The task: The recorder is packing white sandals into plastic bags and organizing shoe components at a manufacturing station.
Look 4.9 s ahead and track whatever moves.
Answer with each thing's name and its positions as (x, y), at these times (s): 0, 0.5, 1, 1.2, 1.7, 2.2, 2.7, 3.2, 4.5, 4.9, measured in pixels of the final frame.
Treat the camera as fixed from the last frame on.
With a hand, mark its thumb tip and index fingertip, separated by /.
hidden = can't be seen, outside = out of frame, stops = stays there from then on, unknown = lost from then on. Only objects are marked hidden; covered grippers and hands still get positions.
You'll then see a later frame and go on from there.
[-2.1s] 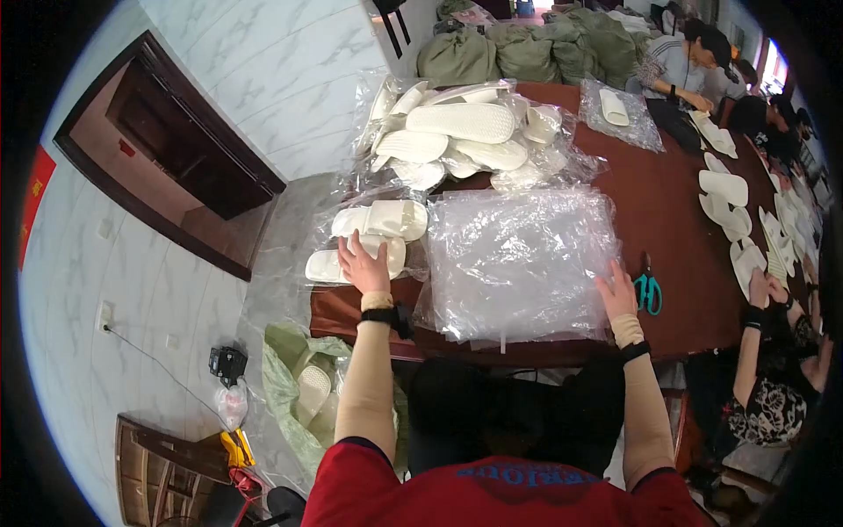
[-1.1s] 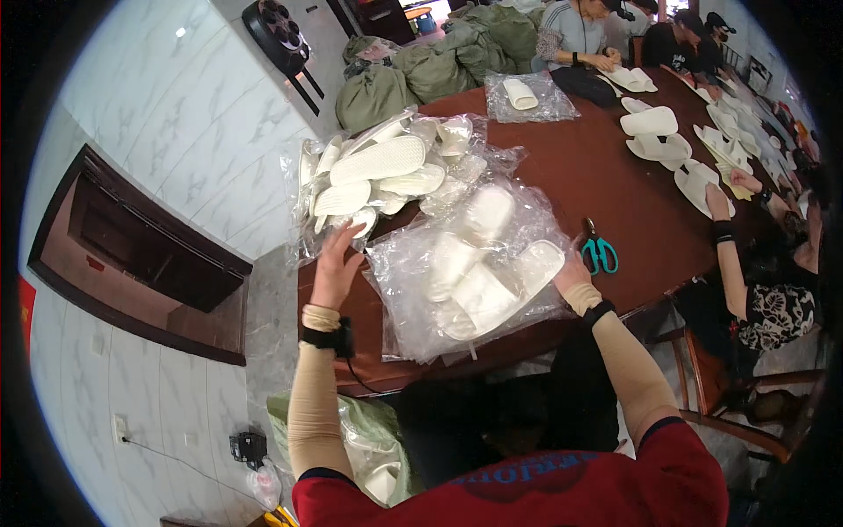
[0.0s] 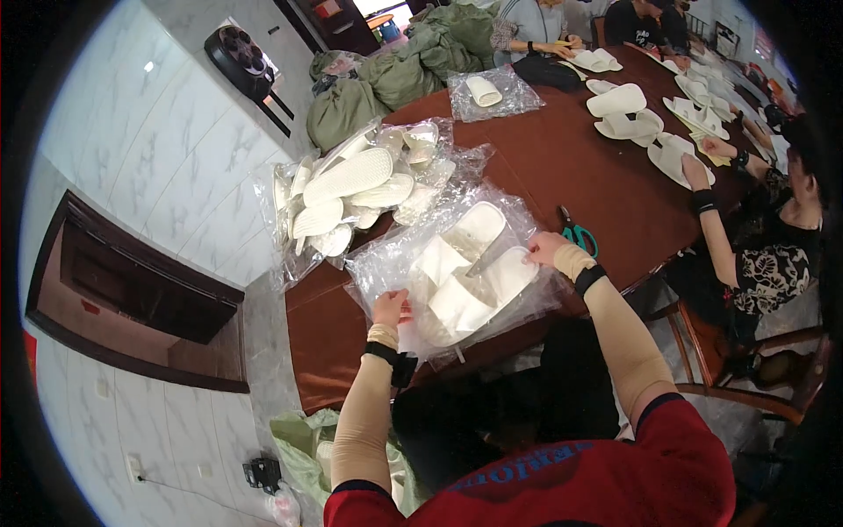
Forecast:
pair of white sandals: (472, 270) (452, 276) (446, 281) (449, 283) (457, 278) (543, 197) (451, 228) (547, 206) (581, 164) (581, 164)
clear plastic bag: (464, 270) (446, 276) (436, 283) (435, 287) (438, 284) (446, 282) (446, 282) (446, 282) (446, 282) hidden
pair of white sandals: (358, 180) (358, 180) (358, 180) (358, 180) (358, 180) (358, 180) (358, 180) (358, 180) (435, 143) (435, 268)
clear plastic bag: (358, 180) (358, 180) (358, 180) (358, 180) (358, 180) (358, 180) (358, 180) (358, 180) (413, 155) (398, 287)
left hand: (406, 292)/(399, 293) (362, 286)/(366, 281) (375, 306)/(353, 285) (375, 309)/(353, 288) (387, 322)/(364, 299) (402, 326)/(389, 304) (412, 333)/(387, 307) stops
right hand: (529, 258)/(536, 249) (510, 257)/(503, 245) (488, 249)/(485, 222) (487, 253)/(484, 227) (497, 241)/(494, 233) (595, 172)/(599, 165) (519, 191)/(520, 181) (601, 189)/(603, 183) (446, 85)/(442, 81) (426, 293)/(419, 286)

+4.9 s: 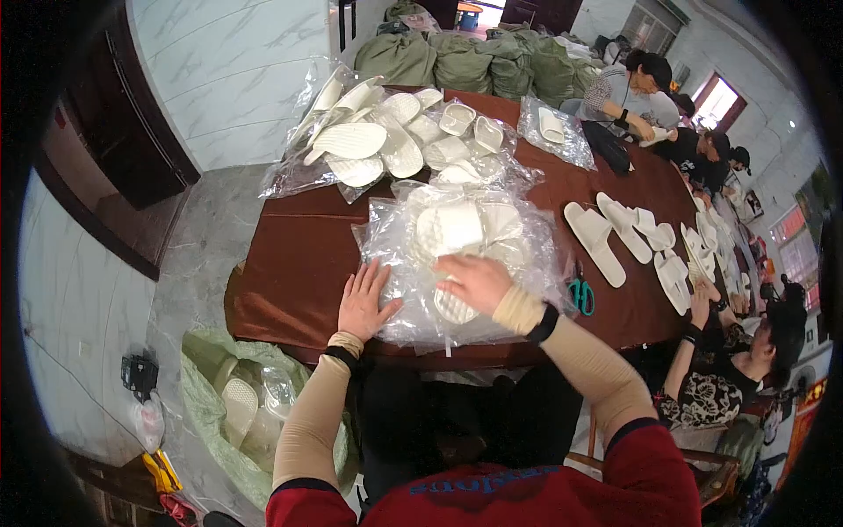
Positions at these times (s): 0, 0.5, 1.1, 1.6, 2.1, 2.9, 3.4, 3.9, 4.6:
pair of white sandals: (468, 253) (475, 262) (472, 262) (469, 265) (466, 272) (524, 251) (459, 270) (633, 203) (601, 227)
clear plastic bag: (474, 257) (485, 265) (488, 268) (475, 274) (480, 276) (458, 283) (468, 285) stops
pair of white sandals: hidden (449, 199) (449, 199) (449, 199) (449, 199) (449, 199) (449, 199) (449, 199) (468, 223)
left hand: (400, 301)/(388, 268) (393, 296)/(382, 262) (418, 296)/(404, 279) (389, 281)/(392, 264) (424, 285)/(415, 239) (416, 295)/(399, 255) (414, 297)/(408, 264) (422, 296)/(413, 259) (428, 296)/(417, 258)
right hand: (455, 273)/(451, 263) (549, 223)/(553, 216) (504, 240)/(503, 238) (519, 241)/(514, 240) (502, 273)/(489, 240) (531, 254)/(524, 243) (462, 266)/(451, 257) (639, 223)/(639, 217) (490, 164)/(492, 163)

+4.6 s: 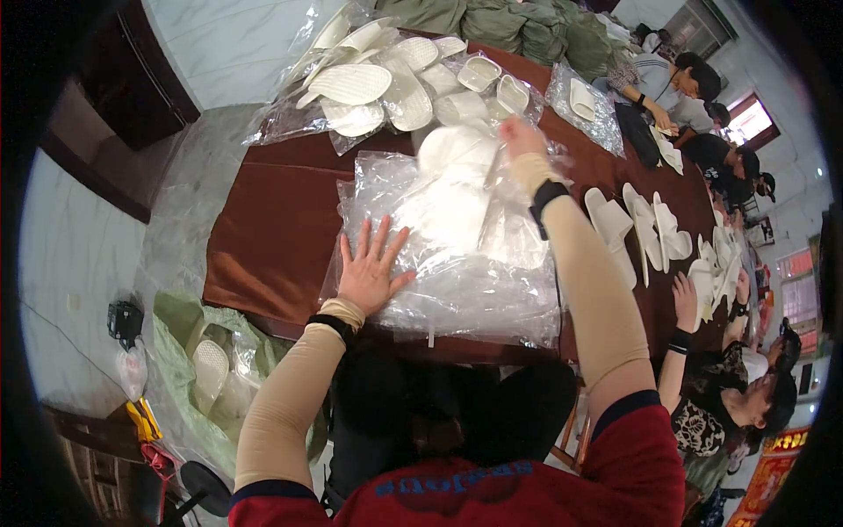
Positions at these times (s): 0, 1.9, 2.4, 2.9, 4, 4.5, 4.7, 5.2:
pair of white sandals: (468, 195) (420, 261) (419, 250) (453, 240) (432, 260) (436, 255) (438, 262) (468, 273)
clear plastic bag: (477, 195) (442, 272) (434, 259) (465, 247) (446, 252) stops
left hand: (412, 273)/(404, 229) (400, 275)/(395, 235) (386, 271)/(381, 237) (415, 297)/(412, 231) (384, 291)/(387, 249) (360, 265)/(361, 228) (402, 257)/(410, 241) (447, 240)/(448, 243)
right hand: (503, 130)/(504, 130) (465, 248)/(446, 239) (446, 235)/(442, 219) (460, 236)/(454, 223) (455, 255)/(444, 243) (453, 248)/(447, 240) (465, 243)/(464, 239) (580, 262)/(585, 261)

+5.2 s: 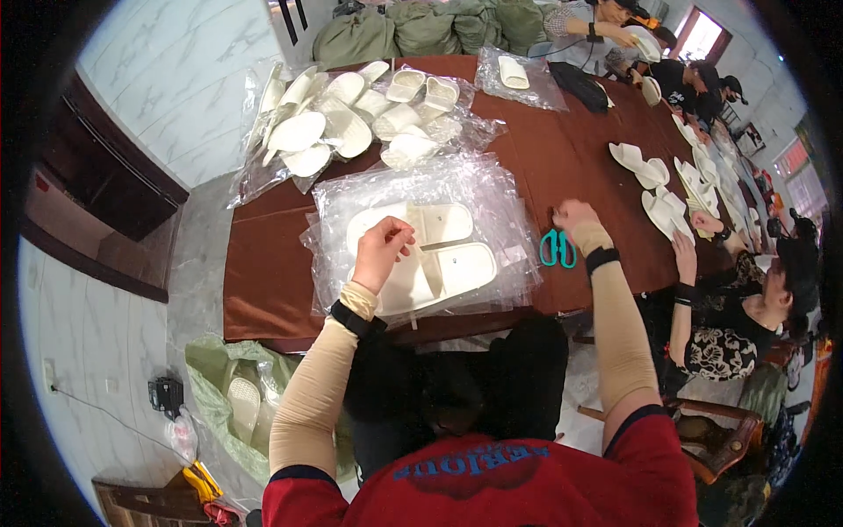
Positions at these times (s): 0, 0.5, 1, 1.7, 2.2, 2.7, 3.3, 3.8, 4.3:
pair of white sandals: (424, 253) (424, 253) (424, 253) (424, 253) (424, 253) (396, 262) (457, 208) (580, 189) (587, 192)
clear plastic bag: (427, 248) (427, 248) (427, 248) (427, 248) (427, 248) (427, 248) (427, 248) (427, 248) (480, 219)
teal-handled scissors: (557, 244) (567, 242) (521, 234) (450, 236) (511, 217) (531, 234) stops
left hand: (399, 235)/(402, 237) (410, 230)/(410, 234) (427, 239)/(424, 240) (401, 231)/(407, 234) (420, 233)/(425, 227) (358, 263)/(357, 258) (210, 253)/(209, 258) (356, 274)/(359, 250) (338, 274)/(342, 248)
right hand: (543, 220)/(548, 217) (564, 240)/(572, 228) (526, 228)/(509, 229) (433, 221)/(425, 237) (505, 219)/(508, 201) (435, 250)/(434, 248) (486, 186)/(465, 189) (590, 172)/(588, 169) (506, 231)/(506, 206)

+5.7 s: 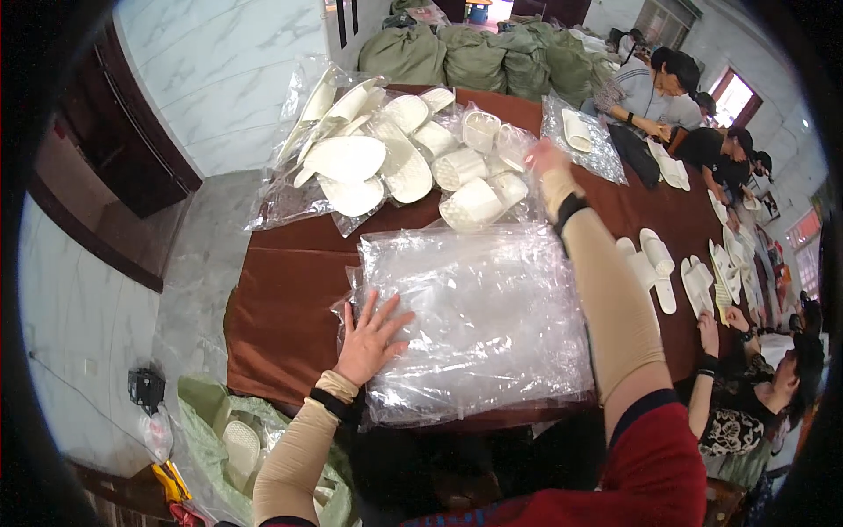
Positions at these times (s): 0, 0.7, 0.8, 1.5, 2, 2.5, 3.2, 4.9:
pair of white sandals: (494, 140) (547, 270) (521, 283) (449, 332) (450, 335) (434, 318) (434, 327) (636, 284)
clear plastic bag: (498, 140) (580, 216) (566, 232) (485, 358) (487, 348) (467, 330) (459, 334) (451, 317)
left hand: (410, 348)/(410, 317) (399, 342)/(400, 310) (399, 341)/(400, 310) (392, 336)/(392, 305) (390, 335)/(392, 305) (393, 335)/(395, 304) (377, 331)/(372, 292) (303, 373)/(297, 356)
right hand: (531, 152)/(532, 148) (659, 87)/(644, 82) (701, 127)/(689, 126) (609, 389)/(602, 393) (503, 349)/(495, 330) (447, 324)/(454, 317) (451, 331)/(446, 327) (511, 326)/(501, 298)

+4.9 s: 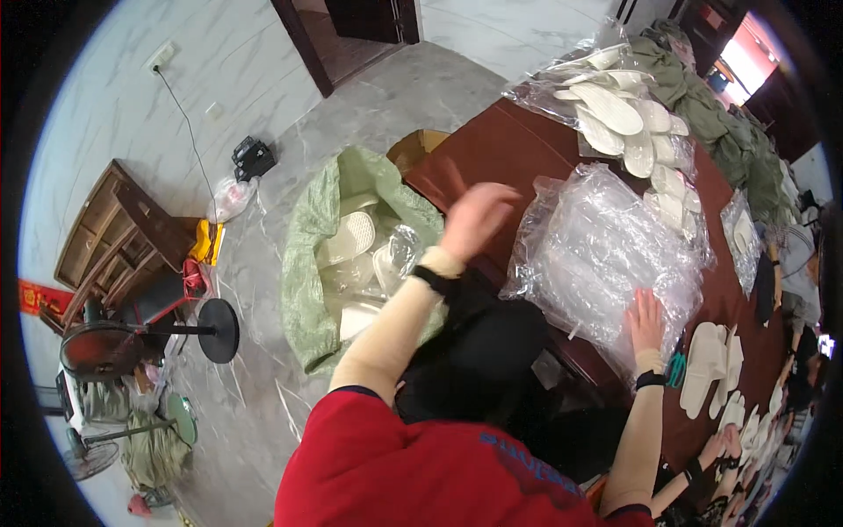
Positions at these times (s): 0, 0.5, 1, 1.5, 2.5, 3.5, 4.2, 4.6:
pair of white sandals: (353, 244) (359, 235) (391, 212) (741, 252) (634, 275) (612, 264) (744, 324) (652, 321)
clear plastic bag: (362, 253) (369, 244) (389, 220) (739, 254) (632, 279) (616, 271) (624, 283) (624, 283)
left hand: (501, 212)/(510, 196) (361, 253)/(358, 218) (334, 147)/(340, 147) (618, 204)/(617, 198) (551, 238)/(581, 244) (567, 298)/(582, 242) (566, 292)/(574, 235) (564, 280)/(576, 230)
right hand: (629, 315)/(640, 290) (630, 315)/(640, 291) (620, 308)/(632, 285) (616, 305)/(630, 283) (653, 322)/(657, 310) (645, 275)/(645, 273) (756, 361)/(755, 359) (672, 337)/(673, 332)

